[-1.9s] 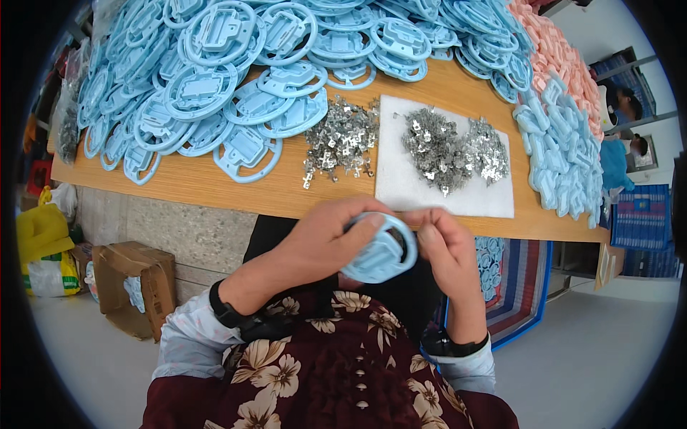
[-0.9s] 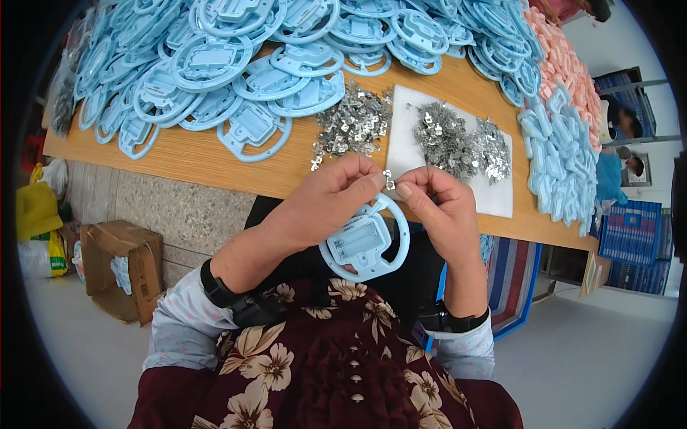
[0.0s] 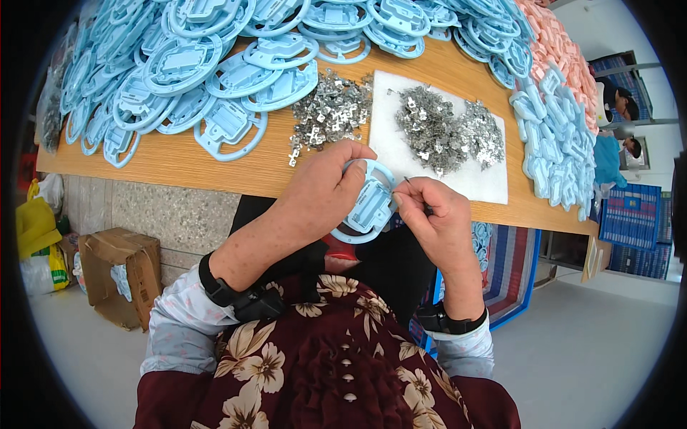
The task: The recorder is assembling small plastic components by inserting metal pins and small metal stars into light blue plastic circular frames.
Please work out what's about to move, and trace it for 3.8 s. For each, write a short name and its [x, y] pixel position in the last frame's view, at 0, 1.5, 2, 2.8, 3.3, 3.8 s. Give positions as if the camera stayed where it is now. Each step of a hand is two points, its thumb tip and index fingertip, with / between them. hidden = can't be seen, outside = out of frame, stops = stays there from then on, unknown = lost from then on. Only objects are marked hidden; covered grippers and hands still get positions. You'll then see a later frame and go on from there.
light blue plastic circular frame: [363, 202] [361, 202] [361, 203] [395, 225] [369, 205] [369, 207]
thin metal hand tool: [411, 186] hidden hidden [430, 191] [396, 195] hidden
left hand: [360, 163]/[366, 161] [355, 167]/[363, 159] [361, 180]/[363, 163] [381, 197]/[397, 170] [379, 182]/[398, 186] [389, 203]/[397, 175]
right hand: [398, 200]/[401, 191] [398, 211]/[391, 189] [401, 209]/[392, 192] [433, 209]/[422, 203] [401, 213]/[401, 197] [393, 221]/[394, 196]

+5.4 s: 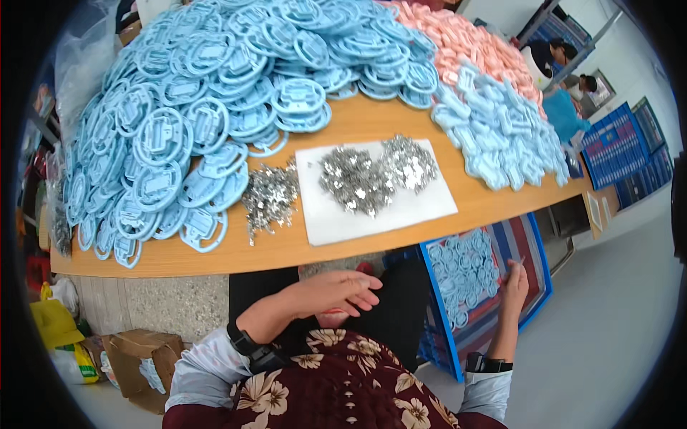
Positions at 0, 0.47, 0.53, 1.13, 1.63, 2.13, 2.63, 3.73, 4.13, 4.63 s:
light blue plastic circular frame: [298, 97] [298, 97] [298, 97] [294, 75] outside outside [404, 66] [324, 221] [342, 255] [324, 260]
thin metal hand tool: hidden [332, 114] [331, 111] [322, 77] hidden hidden hidden [367, 245] [393, 222] [415, 202]
left hand: [364, 283]/[374, 287] [344, 280]/[359, 275] [340, 279]/[355, 274] [326, 258]/[342, 254] [321, 250]/[337, 247] [325, 249]/[341, 247] [329, 256]/[336, 263] [300, 219]/[324, 208] [321, 241]/[336, 235] [320, 232]/[331, 230]
right hand: [516, 264]/[505, 263] [344, 126]/[332, 102] [335, 119]/[317, 96] [319, 76]/[316, 68] outside outside [434, 49]/[437, 58] [361, 255]/[358, 229] [371, 257]/[366, 254] [411, 212]/[412, 203]

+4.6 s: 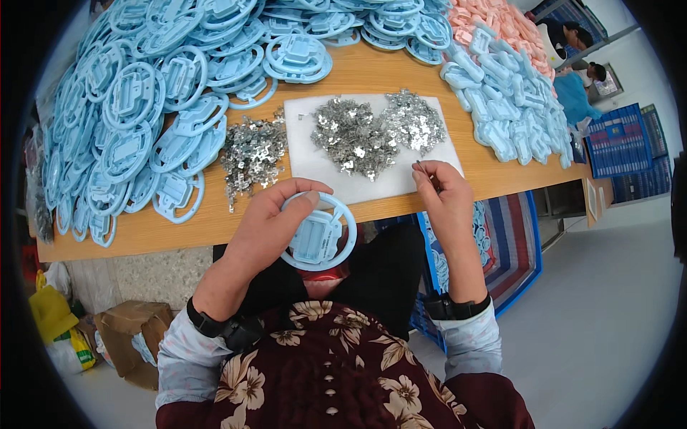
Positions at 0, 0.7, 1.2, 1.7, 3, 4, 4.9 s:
thin metal hand tool: [423, 169] [401, 162] [379, 184] hidden [348, 202] [335, 207] [380, 191]
small metal spring contact: hidden hidden [349, 183] [332, 184] hidden hidden hidden
left hand: [313, 198]/[326, 195] [313, 195]/[325, 196] [317, 190]/[328, 186] [323, 192]/[327, 192] [309, 187]/[322, 183] [309, 185]/[321, 182] [318, 211]/[326, 183]
right hand: [417, 179]/[419, 170] [406, 170]/[406, 162] [354, 187]/[357, 179] [341, 186]/[342, 182] [340, 203]/[340, 197] [345, 212]/[337, 199] [353, 202]/[344, 199]

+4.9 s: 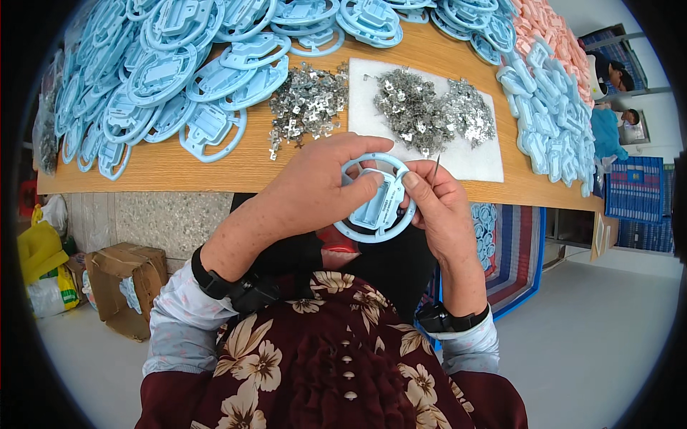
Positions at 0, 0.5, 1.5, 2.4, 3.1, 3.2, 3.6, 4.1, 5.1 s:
light blue plastic circular frame: [375, 198] [337, 168] [373, 177] [358, 186] [366, 178] [366, 180] [376, 161] [362, 181] [363, 183]
thin metal hand tool: [436, 169] [421, 153] hidden hidden hidden hidden [439, 157] hidden hidden
small metal contact plate: hidden hidden hidden hidden [480, 147] [465, 163] hidden hidden hidden
left hand: [374, 175]/[384, 149] [346, 148]/[369, 157] [359, 153]/[379, 154] [355, 152]/[362, 158] [360, 147]/[370, 150] [365, 153]/[372, 154] [354, 139]/[365, 126] [360, 141]/[363, 135] [361, 139]/[362, 137]
right hand: [408, 174]/[396, 170] [423, 167]/[410, 165] [386, 206]/[402, 185] [477, 151]/[479, 146] [481, 155]/[480, 155] [467, 170]/[467, 168] [415, 172]/[410, 169] [397, 175]/[399, 171] [384, 181]/[383, 166]

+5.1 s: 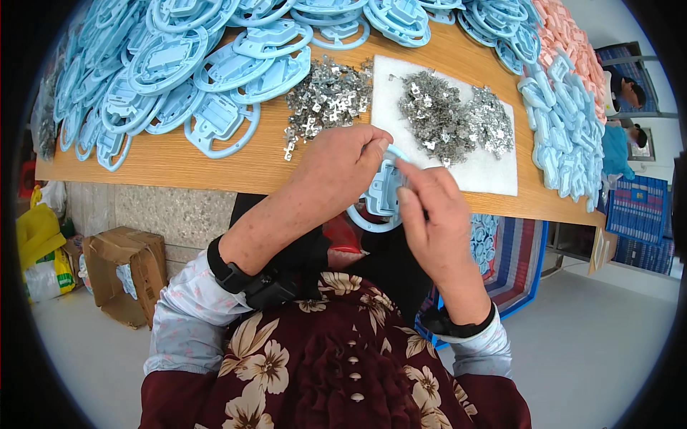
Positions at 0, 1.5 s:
right hand: [405, 191]/[406, 175] [426, 198]/[413, 172]

